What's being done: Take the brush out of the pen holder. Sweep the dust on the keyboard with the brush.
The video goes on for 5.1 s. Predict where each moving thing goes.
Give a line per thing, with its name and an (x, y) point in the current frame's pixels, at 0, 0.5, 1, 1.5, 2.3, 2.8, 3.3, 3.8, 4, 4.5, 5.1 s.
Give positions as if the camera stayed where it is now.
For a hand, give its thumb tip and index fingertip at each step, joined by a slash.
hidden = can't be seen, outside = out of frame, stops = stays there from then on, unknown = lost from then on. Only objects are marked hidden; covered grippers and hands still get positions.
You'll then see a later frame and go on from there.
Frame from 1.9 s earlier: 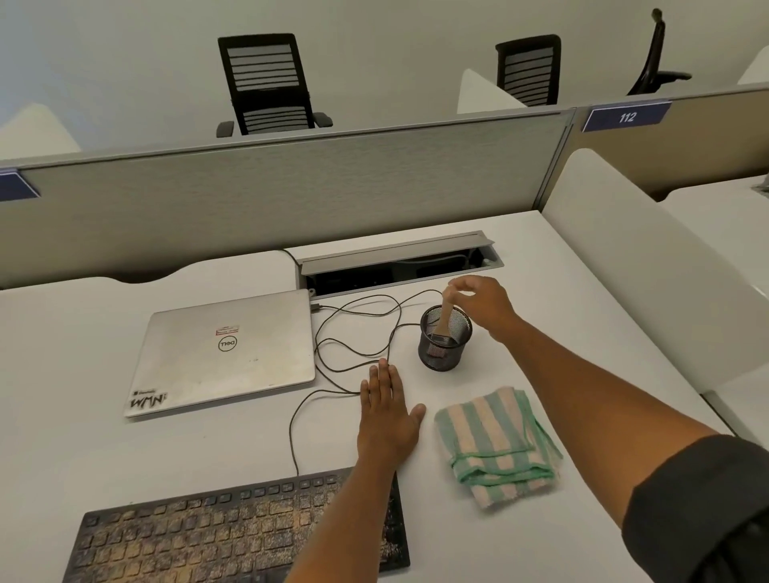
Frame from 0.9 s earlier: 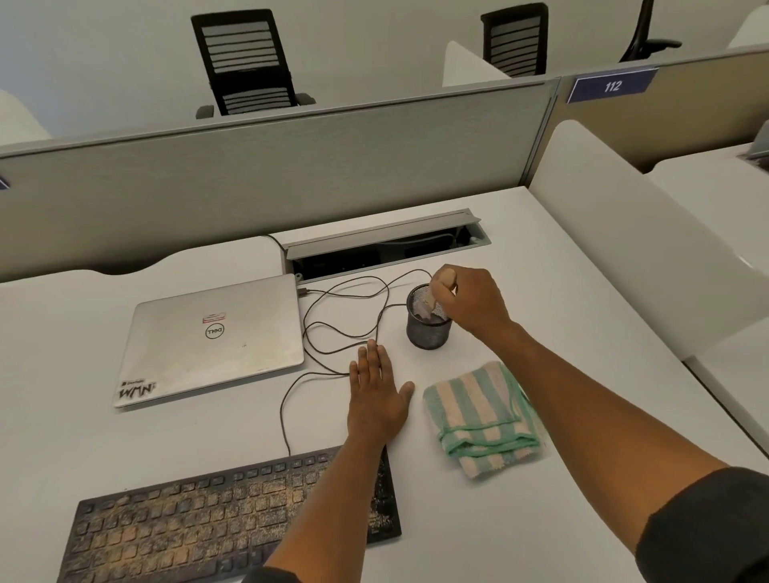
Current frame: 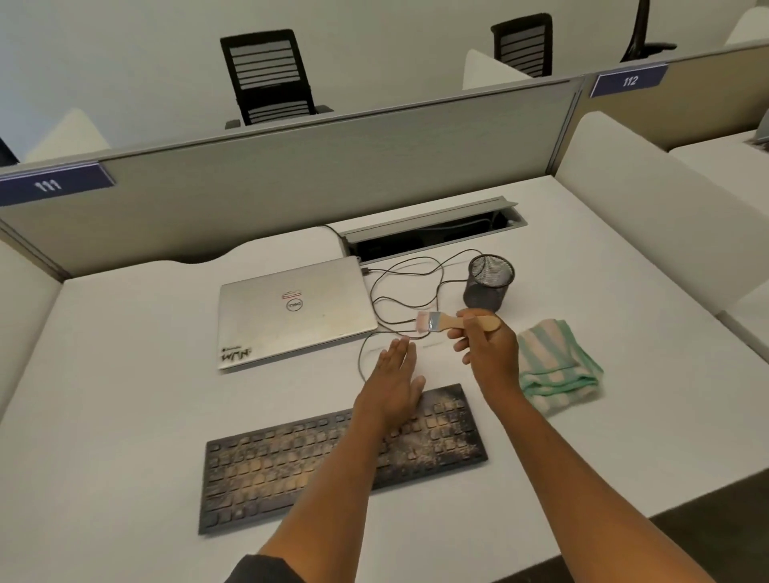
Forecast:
small wooden-handled brush: (454, 322) (354, 391) (262, 445) (208, 451) (217, 449) (210, 463) (223, 469) (210, 495) (217, 491) (196, 496) (192, 517)
left hand: (417, 374)/(407, 339) (314, 426)/(297, 384) (222, 497)/(203, 436) (231, 534)/(192, 455) (237, 528)/(188, 456) (238, 528)/(193, 455) (237, 528)/(192, 456) (230, 526)/(193, 456) (228, 526)/(192, 456) (228, 527)/(194, 456) (222, 529)/(191, 457)
right hand: (466, 318)/(457, 317) (359, 388)/(356, 387) (268, 447)/(258, 444) (212, 444)/(204, 451) (219, 441)/(214, 446) (212, 450)/(212, 457) (219, 461)/(217, 467) (215, 484)/(207, 491) (214, 486)/(209, 490) (198, 488)/(192, 491) (194, 520)/(182, 523)

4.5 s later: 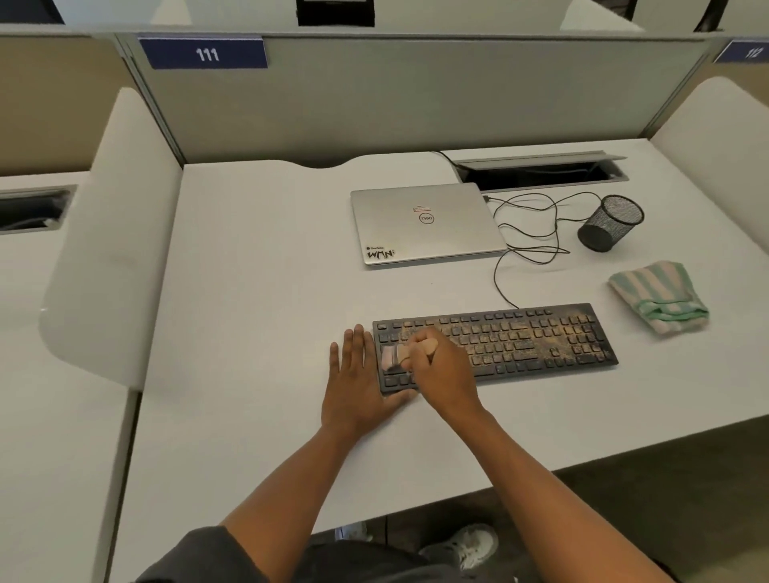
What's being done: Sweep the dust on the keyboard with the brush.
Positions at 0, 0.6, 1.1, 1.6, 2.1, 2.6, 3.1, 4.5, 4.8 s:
small wooden-handled brush: (407, 352) (406, 368) (426, 374) (418, 382) (438, 369) (420, 362) (423, 339) (391, 318) (383, 313)
right hand: (414, 345)/(407, 347) (413, 369)/(405, 369) (431, 382)/(422, 380) (425, 381)/(417, 381) (441, 361)/(436, 367) (430, 352)/(423, 359) (426, 330)/(422, 337) (396, 304)/(395, 320) (387, 303)/(386, 318)

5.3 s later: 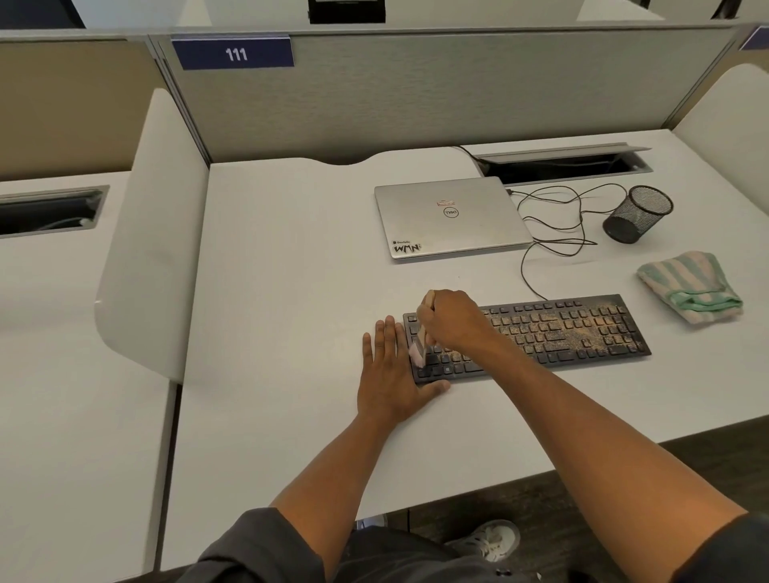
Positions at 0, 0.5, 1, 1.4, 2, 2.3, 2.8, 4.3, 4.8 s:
small wooden-handled brush: (423, 329) (425, 332) (427, 344) (430, 354) (450, 342) (455, 338) (442, 319) (436, 320) (422, 311)
right hand: (424, 307)/(424, 323) (429, 313)/(428, 331) (433, 330)/(430, 345) (436, 336)/(435, 354) (453, 330)/(447, 341) (462, 324)/(455, 336) (448, 307)/(442, 316) (441, 305)/(438, 323) (420, 291)/(423, 299)

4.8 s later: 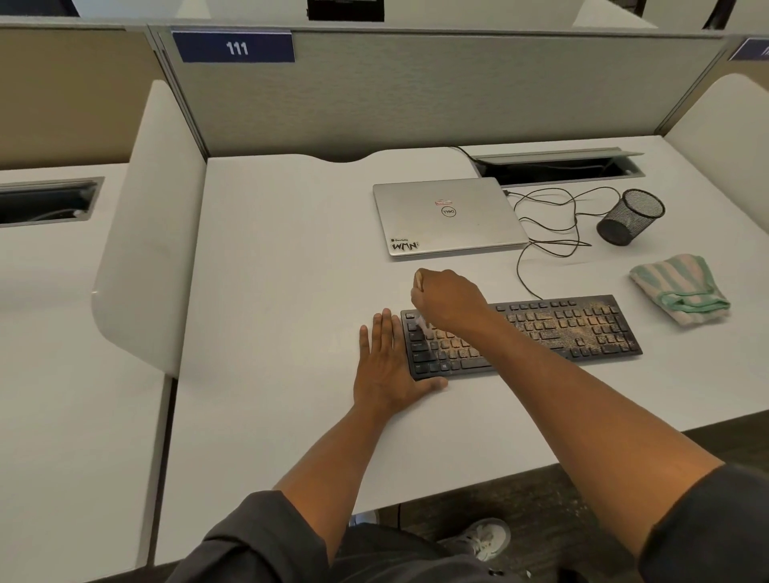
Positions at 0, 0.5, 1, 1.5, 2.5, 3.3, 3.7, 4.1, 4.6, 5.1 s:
small wooden-handled brush: (421, 308) (423, 321) (458, 321) (445, 331) (450, 337) (456, 351) (473, 348) (473, 354) (469, 346) (451, 352)
right hand: (419, 288)/(422, 296) (420, 302)/(426, 312) (453, 309)/(452, 322) (447, 315)/(446, 329) (456, 320)/(454, 333) (458, 349)/(452, 349) (468, 345)/(469, 348) (470, 357)/(471, 345) (461, 350)/(462, 341) (447, 356)/(445, 350)

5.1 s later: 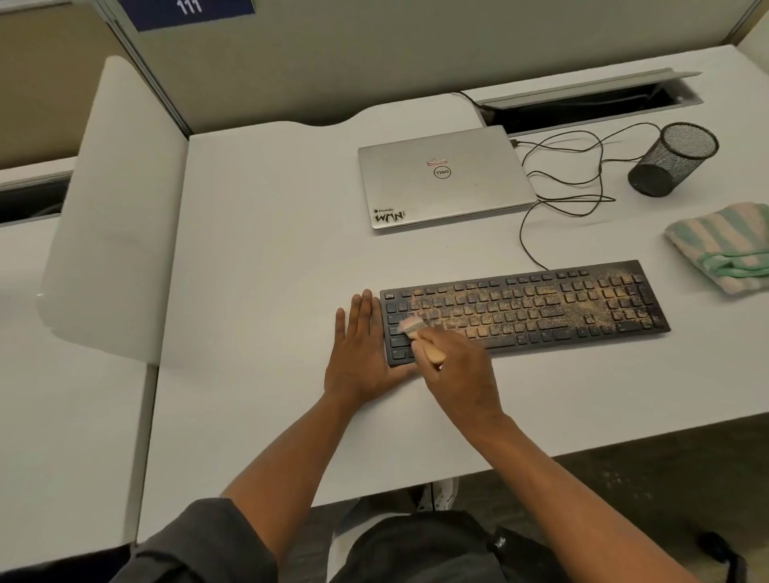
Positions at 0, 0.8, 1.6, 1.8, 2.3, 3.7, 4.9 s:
small wooden-handled brush: (422, 339) (428, 294) (443, 307) (422, 320) (416, 316) (428, 322) (428, 294)
right hand: (416, 344)/(416, 337) (425, 287)/(426, 294) (440, 310)/(443, 311) (418, 325)/(422, 321) (417, 318)/(421, 317) (428, 322)/(431, 326) (425, 288)/(424, 294)

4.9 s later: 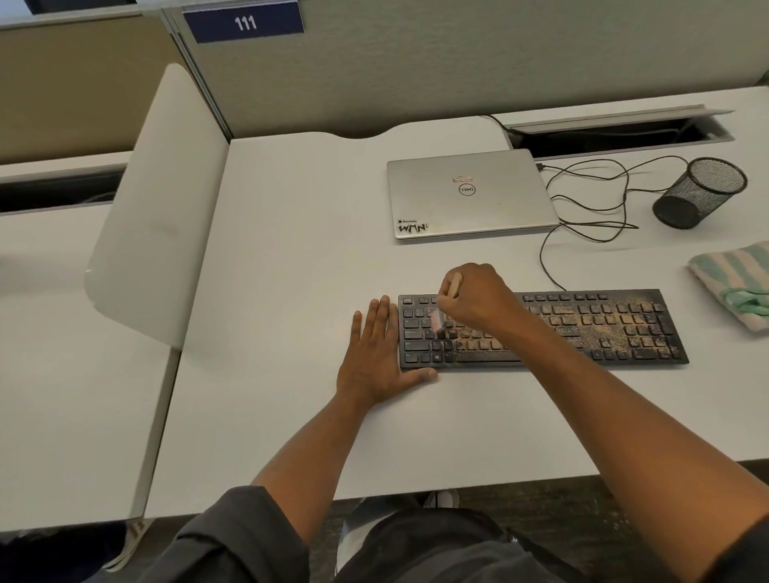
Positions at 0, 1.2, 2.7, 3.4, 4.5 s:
small wooden-handled brush: (446, 303) (433, 303) (427, 315) (445, 318) (446, 315)
right hand: (442, 297)/(441, 303) (424, 288)/(432, 291) (427, 307)/(432, 313) (443, 313)/(442, 320) (446, 304)/(447, 317)

